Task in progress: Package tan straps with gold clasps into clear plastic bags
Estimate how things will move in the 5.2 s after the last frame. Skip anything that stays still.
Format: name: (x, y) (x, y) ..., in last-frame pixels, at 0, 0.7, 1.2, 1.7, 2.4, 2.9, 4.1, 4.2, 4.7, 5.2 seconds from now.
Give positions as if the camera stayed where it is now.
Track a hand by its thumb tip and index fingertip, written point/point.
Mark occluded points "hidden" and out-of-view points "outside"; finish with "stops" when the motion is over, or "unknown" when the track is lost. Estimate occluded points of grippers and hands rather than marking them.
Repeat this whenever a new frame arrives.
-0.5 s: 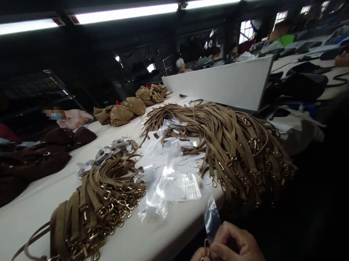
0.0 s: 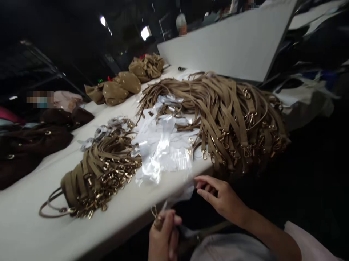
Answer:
tan strap with gold clasps: (160, 222) (194, 253) (191, 246) (191, 237) (181, 239) (193, 238) (198, 237) (198, 238) (195, 240) (194, 232)
long clear plastic bag: (179, 198) (198, 211) (184, 216) (183, 212) (197, 207) (199, 205) (218, 200) (218, 199) (203, 200) (204, 196)
left hand: (175, 207)/(179, 215) (207, 243)/(198, 236) (185, 232)/(181, 230) (185, 227)/(179, 227) (190, 228)/(187, 226) (201, 245)/(212, 255) (198, 243)/(200, 244) (199, 240)/(200, 235) (199, 248)/(194, 238) (192, 247)/(197, 259)
right hand: (199, 191)/(194, 181) (199, 238)/(209, 242) (213, 250)/(200, 240) unknown

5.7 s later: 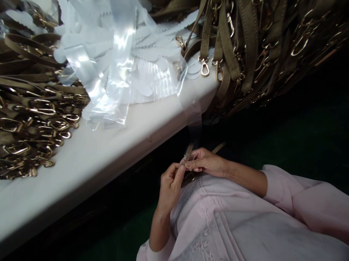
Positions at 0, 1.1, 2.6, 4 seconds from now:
tan strap with gold clasps: (186, 157) (185, 161) (196, 167) (189, 155)
long clear plastic bag: (194, 130) (202, 130) (213, 129) (187, 141)
left hand: (183, 168)/(187, 173) (182, 169)/(182, 163) (192, 176)/(198, 182) (192, 172)/(192, 167)
right hand: (186, 166)/(182, 166) (188, 161)/(185, 158) (199, 174)/(188, 167) (192, 166)/(189, 162)

